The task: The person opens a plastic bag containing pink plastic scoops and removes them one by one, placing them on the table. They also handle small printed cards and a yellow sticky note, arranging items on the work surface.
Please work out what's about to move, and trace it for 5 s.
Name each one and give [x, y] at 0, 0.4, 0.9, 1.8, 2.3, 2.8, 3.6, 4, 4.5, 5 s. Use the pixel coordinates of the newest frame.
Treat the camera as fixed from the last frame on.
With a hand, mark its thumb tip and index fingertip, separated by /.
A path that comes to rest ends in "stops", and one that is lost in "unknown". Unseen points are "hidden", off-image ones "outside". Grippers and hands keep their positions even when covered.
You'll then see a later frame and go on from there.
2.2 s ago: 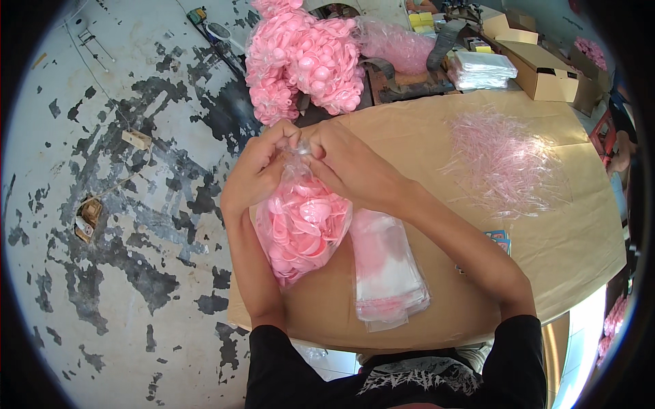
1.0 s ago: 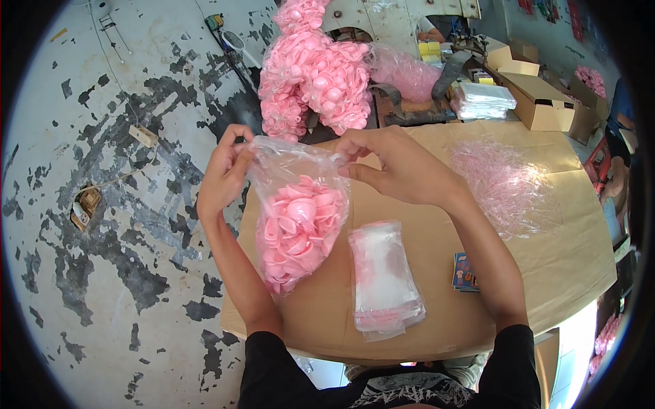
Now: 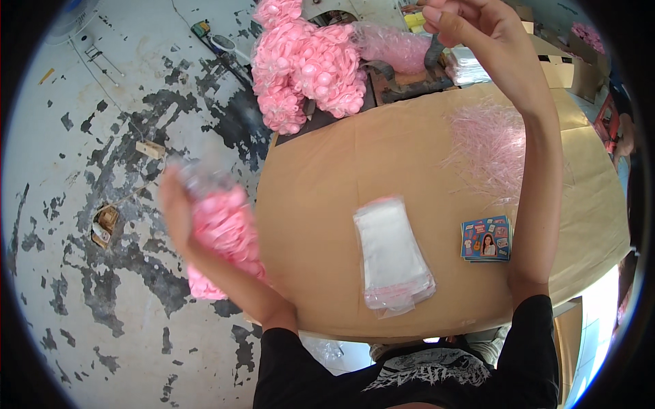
clear plastic bag of pink scoops: [222, 230] [284, 214] [289, 212] [303, 209] stops
pink plastic scoops: hidden hidden hidden [365, 186] [381, 125] hidden hidden hidden hidden hidden
pink plastic scoop: hidden hidden hidden hidden [363, 178] [360, 188] [418, 136] hidden hidden hidden
left hand: [176, 175]/[180, 164] [328, 149]/[331, 159] [292, 178]/[291, 179] [306, 179]/[308, 174] [304, 180]/[307, 176] [302, 182]/[304, 173] stops
right hand: [427, 22]/[428, 21] [415, 40]/[420, 38] [392, 74]/[390, 71] [361, 179]/[351, 171] [393, 125]/[385, 120] [365, 182]/[361, 177] [397, 119]/[388, 108] [355, 186]/[352, 181] [368, 157]/[368, 152] [353, 188]/[354, 179]

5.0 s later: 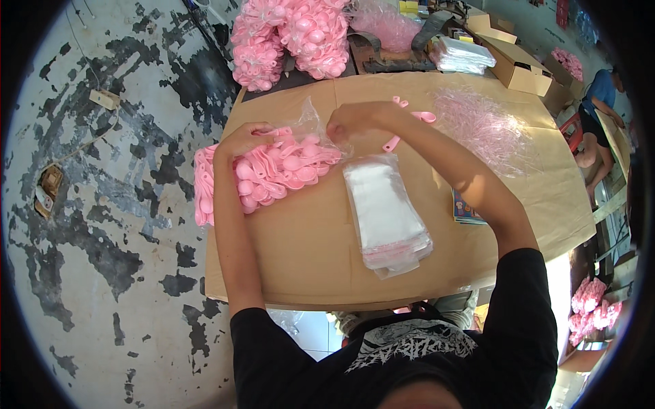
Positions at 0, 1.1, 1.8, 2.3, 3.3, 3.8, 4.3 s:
pink plastic scoop: hidden [321, 142] [330, 113] [337, 86] hidden hidden hidden
right hand: [337, 145]/[336, 138] [379, 101]/[373, 87] [322, 142]/[315, 139] [348, 73]/[344, 69] [322, 153]/[315, 146] [362, 75]/[360, 73] [330, 141]/[322, 135]

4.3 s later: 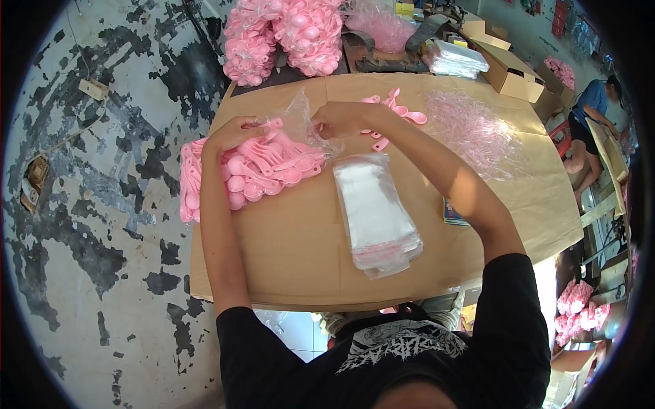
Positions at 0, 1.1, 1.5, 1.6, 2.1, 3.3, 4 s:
pink plastic scoop: hidden [334, 106] [360, 103] [342, 111] stops
left hand: [266, 131]/[269, 126] [265, 135]/[265, 130] [267, 133]/[267, 128] [266, 134]/[265, 129] [266, 133]/[264, 130] [260, 151]/[263, 145] [260, 155]/[265, 148]
right hand: [319, 139]/[311, 133] [348, 105]/[340, 102] [380, 101]/[371, 87] [363, 113]/[355, 107] [327, 150]/[322, 147] [391, 89]/[387, 81] [317, 165]/[317, 156]

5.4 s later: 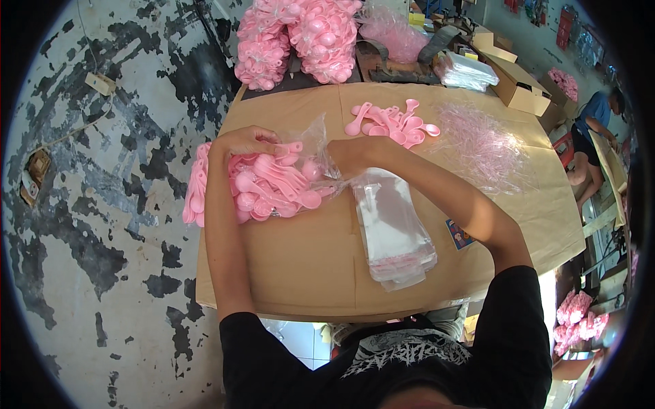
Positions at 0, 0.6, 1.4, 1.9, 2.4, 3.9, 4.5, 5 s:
clear plastic bag of pink scoops: [265, 179] [268, 176] [266, 179] [265, 177] [266, 180] [268, 190] stops
bunch of pink plastic scoops: hidden hidden hidden hidden hidden hidden [317, 168] [335, 177]
right hand: [335, 182]/[332, 172] [382, 126]/[390, 118] [337, 165]/[334, 157] [412, 102]/[411, 97] [316, 188]/[315, 182] [331, 200]/[325, 181] [343, 176]/[342, 169] [360, 195]/[367, 175]

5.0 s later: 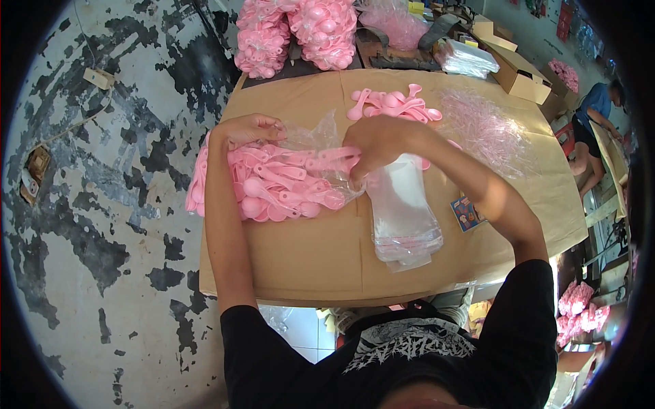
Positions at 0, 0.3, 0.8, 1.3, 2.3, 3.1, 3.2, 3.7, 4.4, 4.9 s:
bunch of pink plastic scoops: [334, 160] [397, 98] hidden hidden hidden hidden hidden hidden hidden hidden
bunch of pink plastic scoops: hidden hidden hidden hidden hidden [379, 114] [406, 102] hidden hidden hidden
left hand: [284, 134]/[283, 138] [283, 132]/[283, 135] [281, 129]/[288, 130] [279, 126]/[284, 127] [284, 125]/[290, 128] [282, 123]/[287, 130] [284, 121]/[287, 130] [282, 121]/[287, 128] [278, 102]/[282, 113] [279, 103]/[281, 116]
right hand: [360, 177]/[366, 158] [414, 127]/[413, 103] [319, 169]/[295, 156] [329, 159]/[322, 153] [324, 182]/[321, 182] [399, 125]/[388, 114] [414, 107]/[407, 91] [314, 176]/[307, 168] [399, 123]/[389, 109] [317, 186]/[298, 172]

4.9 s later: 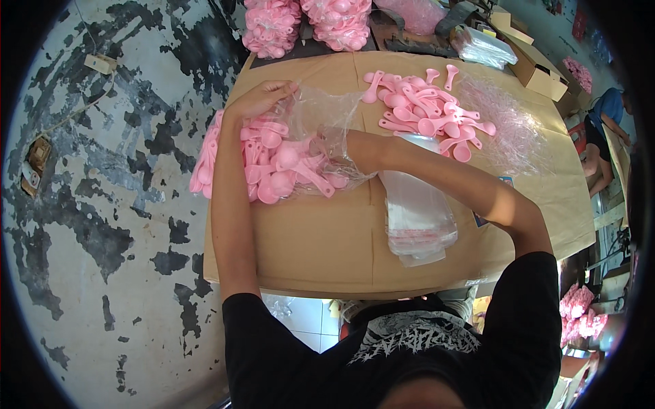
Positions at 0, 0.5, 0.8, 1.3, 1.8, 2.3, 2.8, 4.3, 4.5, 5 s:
bunch of pink plastic scoops: [312, 149] [357, 125] hidden hidden hidden hidden hidden hidden hidden hidden
bunch of pink plastic scoops: hidden hidden hidden hidden hidden [316, 169] [311, 176] [412, 55] [413, 53] hidden
right hand: [333, 170]/[314, 155] [380, 131]/[372, 113] [403, 110]/[396, 95] [354, 154]/[329, 142] [360, 154]/[348, 140] [373, 147]/[367, 140] [335, 174]/[324, 160] [440, 62]/[445, 53] [439, 60]/[441, 49] [383, 116]/[393, 112]

